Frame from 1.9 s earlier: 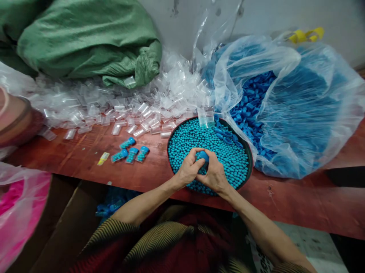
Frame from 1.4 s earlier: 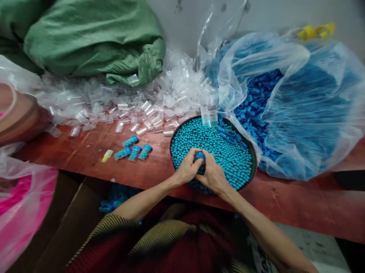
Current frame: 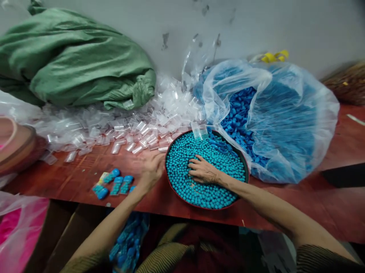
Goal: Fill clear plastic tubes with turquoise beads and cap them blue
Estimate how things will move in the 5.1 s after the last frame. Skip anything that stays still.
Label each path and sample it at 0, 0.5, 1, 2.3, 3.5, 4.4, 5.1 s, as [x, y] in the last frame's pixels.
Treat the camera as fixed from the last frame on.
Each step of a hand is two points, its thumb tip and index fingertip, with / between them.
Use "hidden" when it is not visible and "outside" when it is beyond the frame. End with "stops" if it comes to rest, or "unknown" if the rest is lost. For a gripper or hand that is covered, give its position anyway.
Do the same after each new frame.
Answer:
left hand: [162, 160]/[166, 155] [193, 151]/[196, 148] [188, 145]/[190, 145] [191, 164]/[192, 159] [181, 178]/[183, 173] [193, 186]/[194, 178] [198, 200]/[196, 184]
right hand: [191, 179]/[190, 176] [197, 136]/[202, 129] [197, 149]/[195, 147] [197, 140]/[197, 133] [187, 171]/[188, 169] [198, 188]/[196, 186] [197, 173]/[198, 166]

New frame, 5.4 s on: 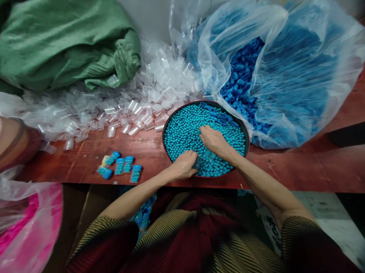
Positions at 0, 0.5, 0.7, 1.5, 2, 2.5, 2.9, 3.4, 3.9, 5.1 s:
left hand: [196, 170]/[196, 161] [197, 168]/[202, 152] [195, 166]/[197, 157] [194, 164]/[198, 150] [195, 164]/[201, 146] [198, 162]/[201, 147] [190, 155]/[192, 142] [174, 135]/[176, 125] [177, 139]/[179, 128] unknown
right hand: [201, 135]/[200, 133] [202, 144]/[199, 139] [203, 145]/[200, 142] [209, 153]/[208, 149] [202, 146]/[194, 145] [199, 143]/[198, 131] [194, 156]/[189, 148] [192, 152]/[186, 149] [220, 125]/[216, 127] [193, 111]/[188, 114]

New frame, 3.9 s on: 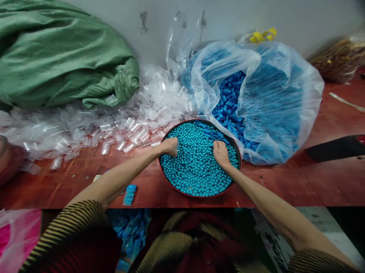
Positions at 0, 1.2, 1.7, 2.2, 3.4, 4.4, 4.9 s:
blue plastic cap: hidden hidden hidden hidden hidden [224, 149] [207, 149]
right hand: [214, 141]/[211, 144] [190, 130]/[184, 132] [197, 126]/[191, 134] [189, 145]/[184, 144] [218, 146]/[214, 146] [219, 151]/[218, 144] [205, 152]/[204, 147]

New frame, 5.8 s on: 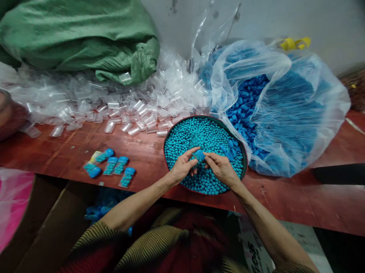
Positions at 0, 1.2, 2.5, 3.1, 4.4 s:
clear plastic tube: [197, 158] [197, 157] [196, 162] [162, 156] [134, 152]
blue plastic cap: [200, 155] [198, 154] [196, 158] [163, 155] [134, 147]
left hand: [201, 160]/[200, 148] [199, 163]/[198, 147] [202, 163]/[198, 157] [165, 159]/[165, 151] [198, 152]/[197, 147]
right hand: [206, 158]/[198, 155] [197, 162]/[195, 149] [190, 176]/[197, 155] [203, 162]/[201, 153] [218, 159]/[220, 150]

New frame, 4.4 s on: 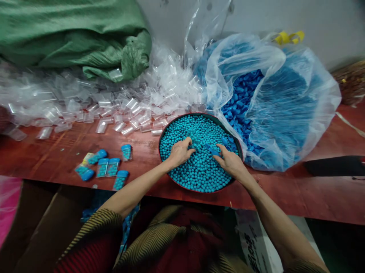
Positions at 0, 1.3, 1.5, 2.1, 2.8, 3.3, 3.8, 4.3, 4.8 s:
clear plastic tube: [191, 146] [193, 150] [190, 152] [194, 153] [194, 163] [194, 158] [194, 162] [128, 152] [135, 163]
blue plastic cap: [216, 152] [197, 149] [199, 155] [196, 151] [196, 161] [194, 153] [194, 157] [129, 148] [140, 159]
left hand: [194, 150]/[192, 146] [194, 153]/[197, 148] [191, 154]/[193, 148] [197, 156]/[196, 143] [198, 163]/[198, 156] [198, 158]/[196, 146] [197, 159]/[197, 154] [135, 150]/[134, 142] [192, 144]/[192, 137]
right hand: [214, 157]/[215, 147] [203, 152]/[196, 146] [203, 158]/[199, 151] [201, 155]/[194, 149] [202, 162]/[197, 154] [184, 172]/[195, 145] [183, 169]/[194, 149] [228, 149]/[228, 144] [228, 144]/[218, 141]

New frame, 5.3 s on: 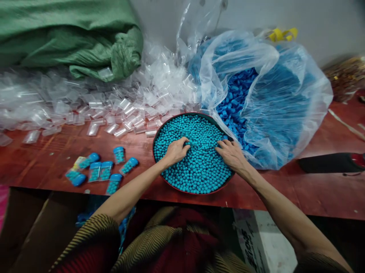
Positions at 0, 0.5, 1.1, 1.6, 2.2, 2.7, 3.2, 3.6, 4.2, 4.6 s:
clear plastic tube: [189, 144] [189, 145] [191, 150] [190, 150] [192, 155] [187, 159] [187, 157] [188, 155] [189, 162] [141, 151]
blue plastic cap: hidden [206, 145] [196, 150] [194, 148] [194, 152] [188, 156] [188, 154] [188, 152] [189, 156] [143, 149]
left hand: [189, 146]/[190, 143] [191, 147]/[190, 147] [195, 153]/[196, 145] [193, 153]/[193, 144] [193, 156]/[195, 146] [191, 159]/[191, 150] [191, 157]/[189, 151] [191, 157]/[190, 145] [191, 159]/[192, 152] [144, 153]/[145, 144]
right hand: [219, 151]/[217, 152] [203, 148]/[203, 148] [197, 146]/[191, 141] [195, 153]/[194, 150] [197, 157]/[192, 157] [191, 165]/[188, 162] [198, 155]/[195, 148] [184, 169]/[189, 146] [181, 169]/[191, 149] [203, 158]/[199, 152]

